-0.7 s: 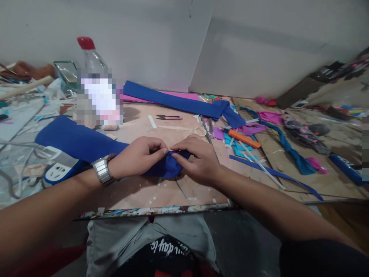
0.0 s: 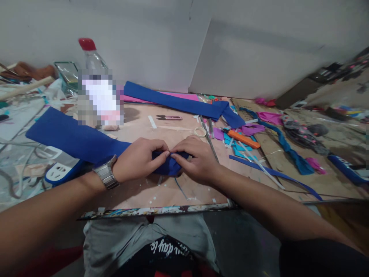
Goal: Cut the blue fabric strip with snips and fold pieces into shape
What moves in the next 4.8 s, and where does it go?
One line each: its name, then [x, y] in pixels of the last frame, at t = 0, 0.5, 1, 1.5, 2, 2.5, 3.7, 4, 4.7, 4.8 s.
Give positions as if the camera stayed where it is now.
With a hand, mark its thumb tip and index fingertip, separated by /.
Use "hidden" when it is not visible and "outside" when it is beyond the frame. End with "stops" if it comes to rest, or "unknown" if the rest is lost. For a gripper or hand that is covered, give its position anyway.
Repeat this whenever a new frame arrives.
wide blue fabric strip: [104, 147] [105, 147] [105, 147] [107, 147] [104, 149] [105, 148] [167, 169] [168, 168] [167, 172] [167, 172]
left hand: [169, 153]/[169, 157] [170, 155]/[168, 157] [169, 154]/[167, 156] [170, 156]/[169, 159] [170, 156]/[165, 161] [165, 156]/[165, 163] [170, 155]/[168, 157] [170, 155]/[167, 158] [170, 158]/[168, 160] [169, 159]/[166, 161]
right hand: [172, 155]/[171, 154] [174, 155]/[172, 157] [174, 155]/[172, 157] [174, 157]/[172, 157] [173, 155]/[172, 156] [172, 156]/[169, 155] [173, 155]/[171, 156] [173, 156]/[172, 158] [176, 158]/[174, 160] [177, 158]/[175, 160]

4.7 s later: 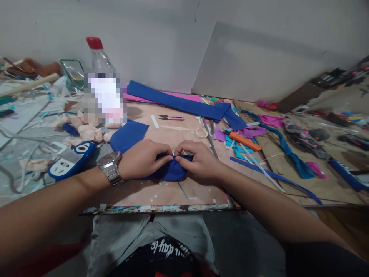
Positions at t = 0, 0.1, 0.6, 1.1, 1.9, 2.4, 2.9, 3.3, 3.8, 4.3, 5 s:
wide blue fabric strip: [168, 171] [169, 171] [164, 169] [161, 167] [166, 167] [168, 169] [167, 171] [166, 171] [163, 172] [162, 170] [164, 168]
left hand: [172, 157]/[169, 159] [171, 158]/[168, 161] [168, 156]/[166, 162] [158, 154]/[165, 160] [173, 153]/[170, 157] [173, 156]/[171, 158] [173, 158]/[170, 160] [169, 157]/[168, 162] [168, 159]/[166, 164] [165, 156]/[162, 163] [170, 153]/[169, 157]
right hand: [178, 158]/[176, 160] [179, 158]/[177, 160] [173, 156]/[172, 157] [177, 154]/[170, 155] [175, 154]/[172, 153] [176, 157]/[175, 158] [176, 158]/[174, 159] [180, 157]/[177, 160] [173, 157]/[171, 157] [175, 158]/[170, 158] [173, 156]/[172, 155]

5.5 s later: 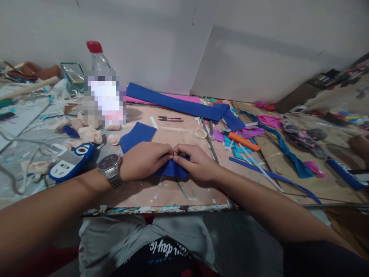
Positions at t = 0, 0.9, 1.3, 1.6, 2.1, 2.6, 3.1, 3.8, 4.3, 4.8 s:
wide blue fabric strip: [169, 169] [171, 169] [169, 169] [172, 170] [170, 166] [175, 163] [173, 168] [169, 167] [169, 165] [168, 154]
left hand: [171, 156]/[169, 158] [167, 161]/[166, 161] [170, 159]/[166, 163] [173, 160]/[170, 162] [171, 155]/[167, 161] [167, 153]/[163, 160] [170, 157]/[167, 162] [168, 157]/[167, 159] [162, 155]/[162, 156] [153, 145]/[153, 143]
right hand: [174, 158]/[174, 162] [173, 157]/[172, 158] [173, 158]/[172, 159] [174, 158]/[174, 162] [174, 155]/[174, 157] [183, 139]/[184, 153] [177, 147]/[179, 157] [175, 158]/[173, 158] [178, 157]/[178, 158] [181, 147]/[181, 150]

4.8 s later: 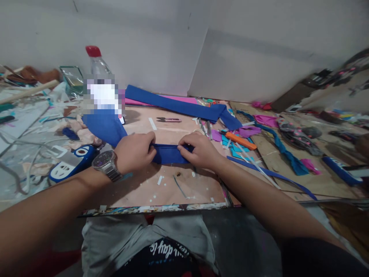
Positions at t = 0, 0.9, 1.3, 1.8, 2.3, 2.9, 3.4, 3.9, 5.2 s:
wide blue fabric strip: [166, 155] [168, 166] [166, 167] [166, 167] [165, 165] [165, 151] [154, 151] [159, 157] [154, 162]
left hand: [152, 146]/[152, 144] [167, 156]/[165, 159] [168, 157]/[166, 160] [167, 156]/[166, 160] [167, 155]/[166, 159] [159, 145]/[154, 147] [130, 138]/[127, 140] unknown
right hand: [179, 147]/[179, 150] [171, 157]/[169, 158] [171, 157]/[170, 158] [170, 157]/[169, 157] [170, 156]/[169, 156] [180, 144]/[178, 144] [181, 143]/[178, 144] [174, 151]/[171, 152] [171, 151]/[170, 151]

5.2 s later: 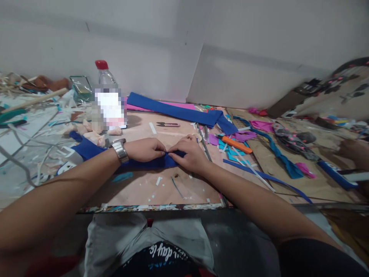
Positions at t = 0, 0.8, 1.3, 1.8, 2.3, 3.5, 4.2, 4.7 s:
wide blue fabric strip: [153, 163] [152, 163] [154, 162] [107, 149] [111, 145] [150, 166] [150, 165] [153, 163]

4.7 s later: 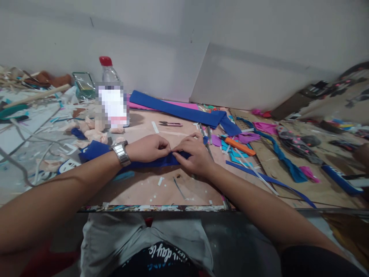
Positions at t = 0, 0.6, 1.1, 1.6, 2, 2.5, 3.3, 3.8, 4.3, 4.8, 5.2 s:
wide blue fabric strip: [156, 162] [164, 161] [120, 140] [117, 140] [168, 159] [163, 163] [159, 160] [160, 162] [161, 160] [119, 143] [119, 141]
left hand: [171, 151]/[166, 158] [172, 151]/[169, 155] [173, 151]/[169, 153] [171, 153]/[167, 154] [169, 154]/[164, 157] [170, 158]/[162, 162] [164, 154]/[166, 159] [173, 152]/[167, 159] stops

